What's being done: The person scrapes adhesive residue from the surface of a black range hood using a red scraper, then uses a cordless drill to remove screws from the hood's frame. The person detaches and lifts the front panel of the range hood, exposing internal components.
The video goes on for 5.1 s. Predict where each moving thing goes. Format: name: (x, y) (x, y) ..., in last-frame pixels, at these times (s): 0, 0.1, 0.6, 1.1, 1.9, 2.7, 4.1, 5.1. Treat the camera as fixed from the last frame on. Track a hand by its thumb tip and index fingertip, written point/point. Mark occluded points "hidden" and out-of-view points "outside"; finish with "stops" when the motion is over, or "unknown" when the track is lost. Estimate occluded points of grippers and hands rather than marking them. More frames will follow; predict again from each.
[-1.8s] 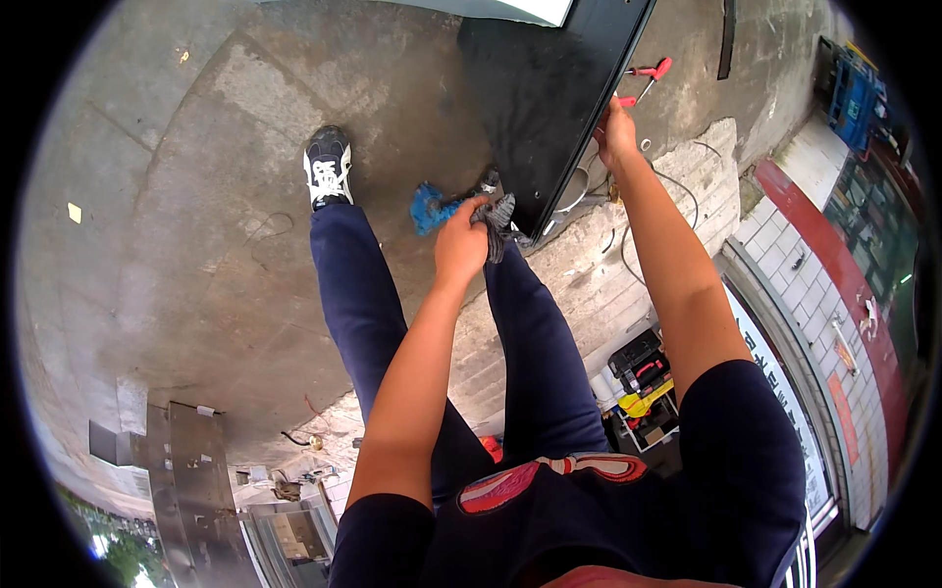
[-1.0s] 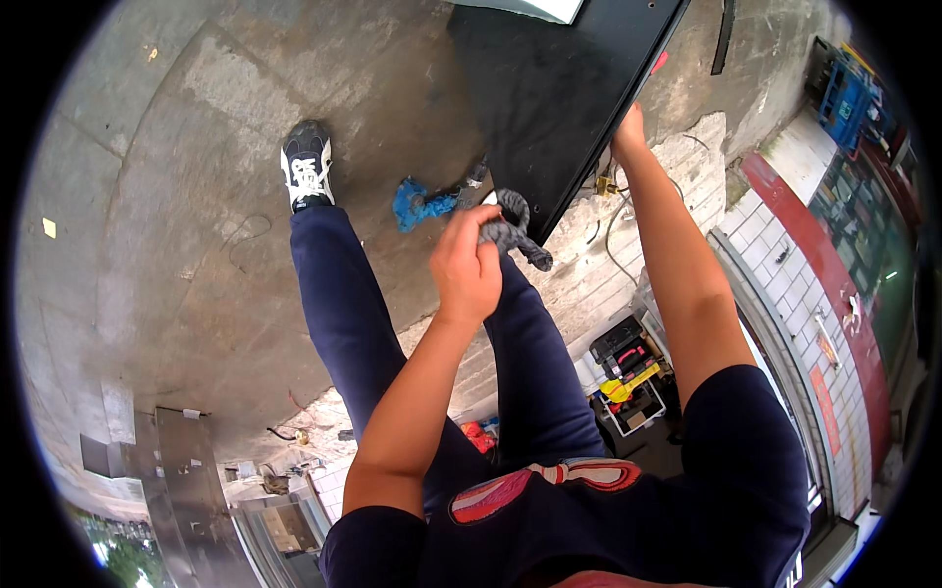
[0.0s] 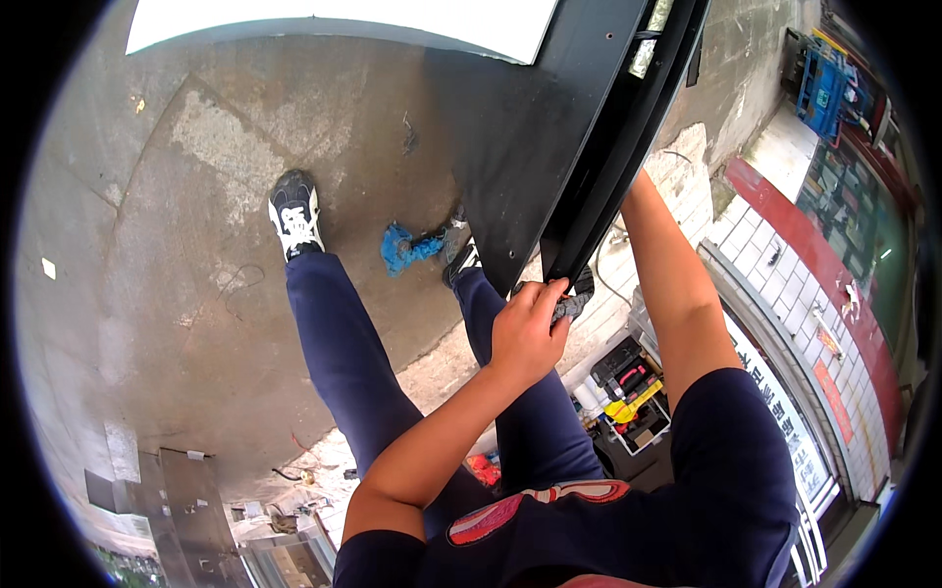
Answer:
black range hood front panel: (633, 125) (633, 118) (673, 133) (667, 139) (681, 111) (696, 125) (720, 143) (720, 143)
gray work glove: (573, 300) (573, 298) (627, 315) (628, 314) hidden hidden hidden (656, 133)
left hand: (563, 320)/(565, 286) (567, 318)/(569, 282) (614, 333)/(623, 298) (618, 329)/(624, 297) (633, 307)/(636, 292) (642, 309)/(643, 294) (662, 99)/(648, 80) (675, 150)/(651, 97)
right hand: (602, 108)/(585, 112) (601, 108)/(587, 113) (632, 122)/(614, 120) (629, 119)/(615, 123) (631, 124)/(615, 124) (673, 77)/(665, 71) (682, 97)/(684, 77) (665, 62)/(661, 49)

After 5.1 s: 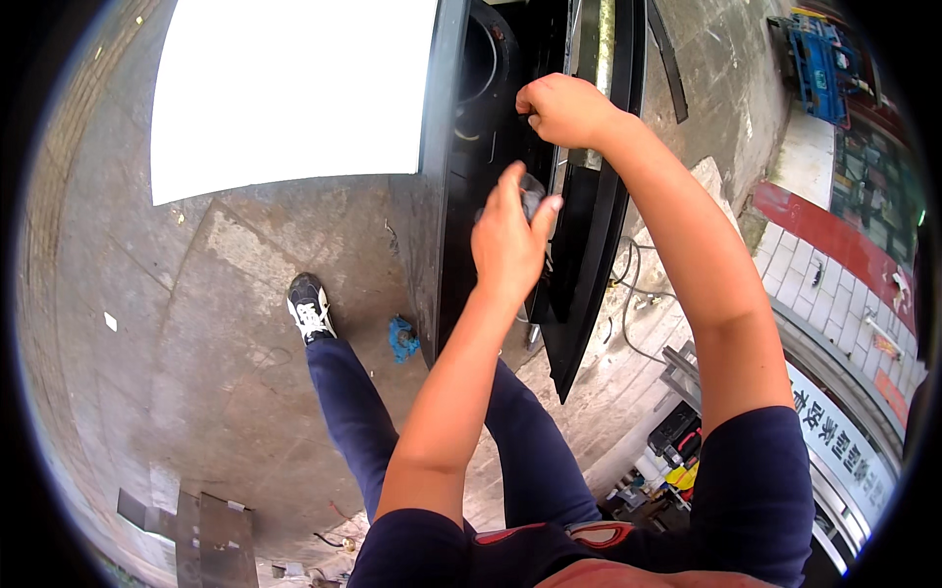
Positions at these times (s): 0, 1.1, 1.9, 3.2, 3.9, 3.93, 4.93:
black range hood front panel: (601, 184) (656, 184) (678, 200) (691, 79) (677, 80) (677, 78) (692, 66)
gray work glove: (530, 197) hidden hidden (686, 260) (684, 271) stops
left hand: (555, 206)/(517, 164) (641, 244)/(608, 225) (673, 233)/(656, 218) (695, 259)/(675, 247) (705, 270)/(688, 255) (706, 269)/(689, 253) (715, 282)/(698, 263)
right hand: (532, 120)/(528, 109) (609, 420)/(612, 412) (633, 458)/(634, 454) (791, 243)/(787, 239) (759, 18)/(738, 20) (755, 13)/(735, 16) (739, 22)/(728, 20)

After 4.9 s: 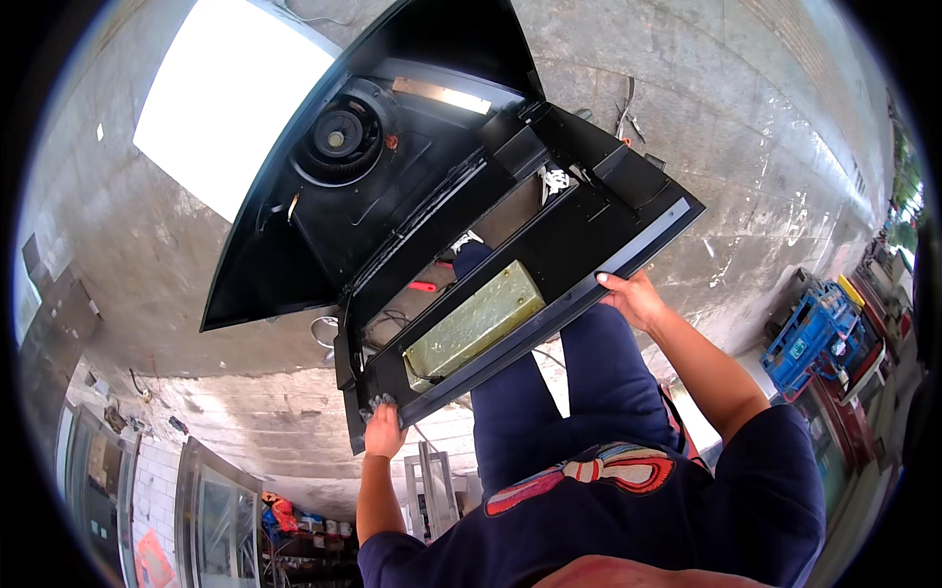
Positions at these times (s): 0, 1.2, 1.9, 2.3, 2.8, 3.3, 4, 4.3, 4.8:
black range hood front panel: (508, 279) (524, 264) (519, 296) (523, 302) (519, 305) (520, 306) (530, 291) (527, 260) (537, 250)
gray work glove: (378, 406) (397, 412) (407, 417) (406, 419) (404, 419) (404, 418) (403, 417) (396, 414) (393, 410)
left hand: (405, 428)/(395, 407) (423, 431)/(413, 414) (438, 438)/(427, 420) (437, 441)/(425, 423) (436, 441)/(424, 423) (436, 442)/(423, 424) (435, 439)/(422, 421) (426, 437)/(416, 419) (419, 431)/(412, 417)
right hand: (601, 276)/(598, 265) (609, 299)/(606, 289) (518, 101)/(516, 103) (498, 117)/(505, 117) (500, 116)/(502, 118) (507, 107)/(505, 105) (638, 153)/(637, 158) (655, 185)/(649, 198) (652, 177)/(641, 195)

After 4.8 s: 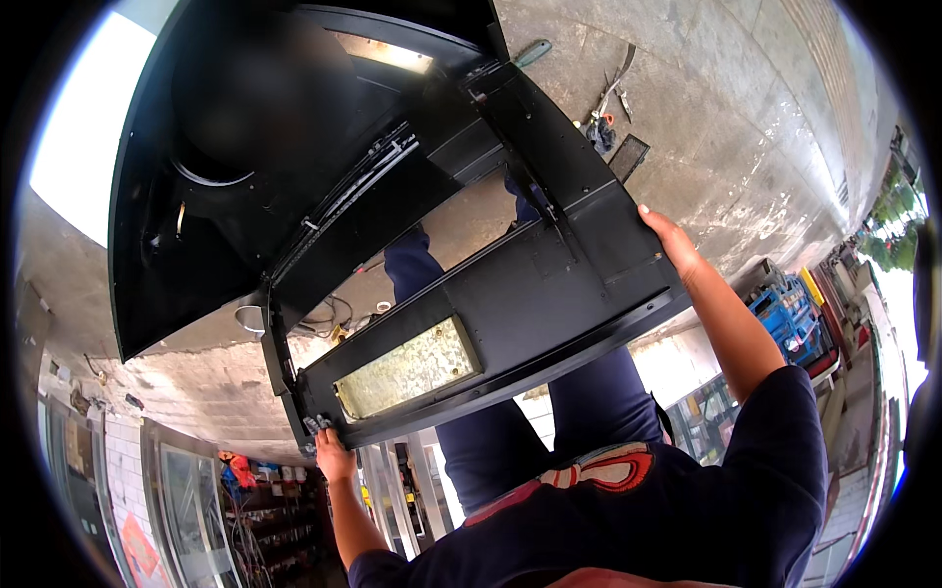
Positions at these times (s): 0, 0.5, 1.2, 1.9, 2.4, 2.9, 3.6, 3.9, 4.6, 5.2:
black range hood front panel: (471, 272) (472, 277) (421, 307) (387, 331) (383, 334) (399, 322) (429, 300) (440, 290) stops
right hand: (641, 203)/(620, 218) (646, 200)/(621, 215) (659, 181)/(632, 191) (663, 176)/(644, 187) (664, 178)/(647, 188) (659, 182)/(645, 193) (648, 191)/(640, 196) (643, 197)/(634, 196) (631, 209)/(628, 204) (637, 208)/(629, 208)

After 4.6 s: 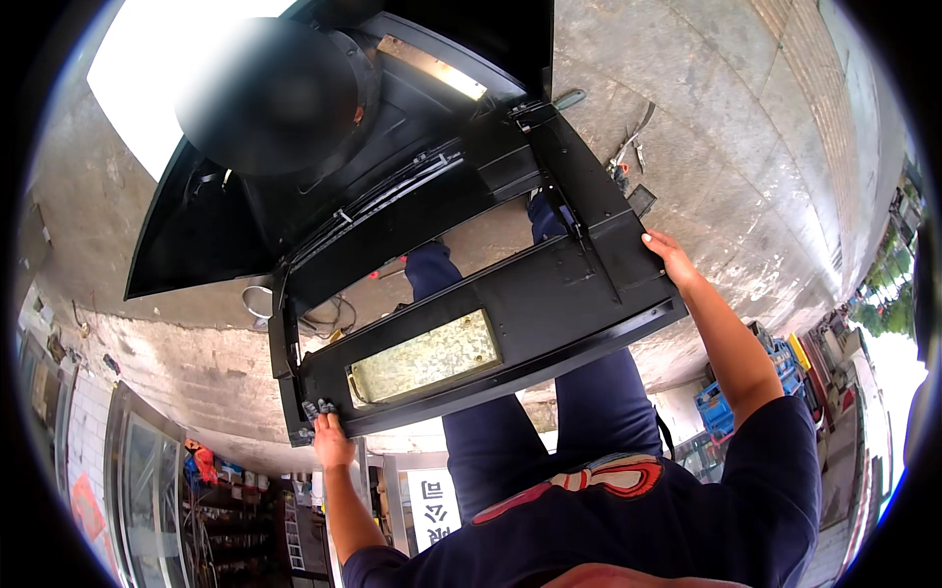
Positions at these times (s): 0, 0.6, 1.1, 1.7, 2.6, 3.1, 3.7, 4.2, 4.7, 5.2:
black range hood front panel: (471, 287) (464, 290) (442, 300) (438, 301) (438, 301) (436, 305) (464, 288) (500, 274) (486, 288) (462, 297)
right hand: (643, 233)/(639, 233) (647, 236)/(639, 238) (651, 238)/(649, 239) (647, 257)/(652, 248) (646, 253)/(651, 247) (652, 249)/(657, 244) (642, 261)/(647, 252) (626, 271)/(637, 264) (632, 270)/(640, 265) (634, 265)/(639, 260)

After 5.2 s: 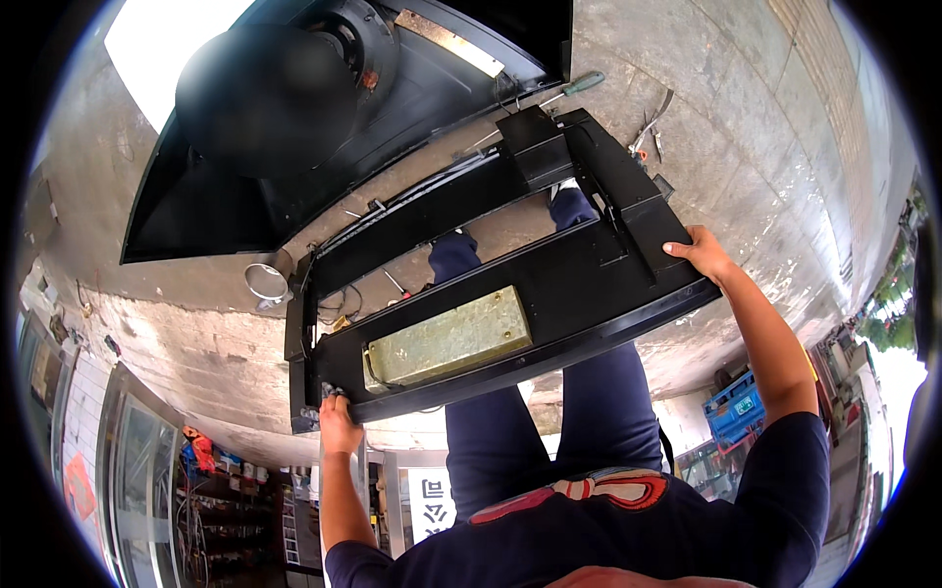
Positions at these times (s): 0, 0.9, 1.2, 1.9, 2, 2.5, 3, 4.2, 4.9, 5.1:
black range hood front panel: (486, 275) (490, 275) (483, 274) (476, 280) (482, 277) (496, 272) (467, 280) (548, 248) (542, 244) (536, 243)
gray work glove: (330, 392) (358, 396) (349, 394) (349, 393) (350, 394) (346, 393) (351, 394) (332, 399) stops
left hand: (350, 419)/(347, 405) (377, 415)/(375, 404) (370, 416)/(367, 405) (369, 416)/(365, 402) (369, 416)/(365, 403) (362, 415)/(360, 402) (372, 417)/(367, 405) (345, 430)/(339, 409) (345, 427)/(340, 407) (351, 425)/(345, 407)
right hand: (665, 249)/(669, 245) (662, 231)/(671, 223) (666, 224)/(679, 214) (693, 239)/(694, 210) (696, 243)/(696, 212) (692, 233)/(695, 216) (708, 232)/(711, 219) (709, 235)/(719, 210) (708, 235)/(720, 213) (706, 237)/(714, 216)

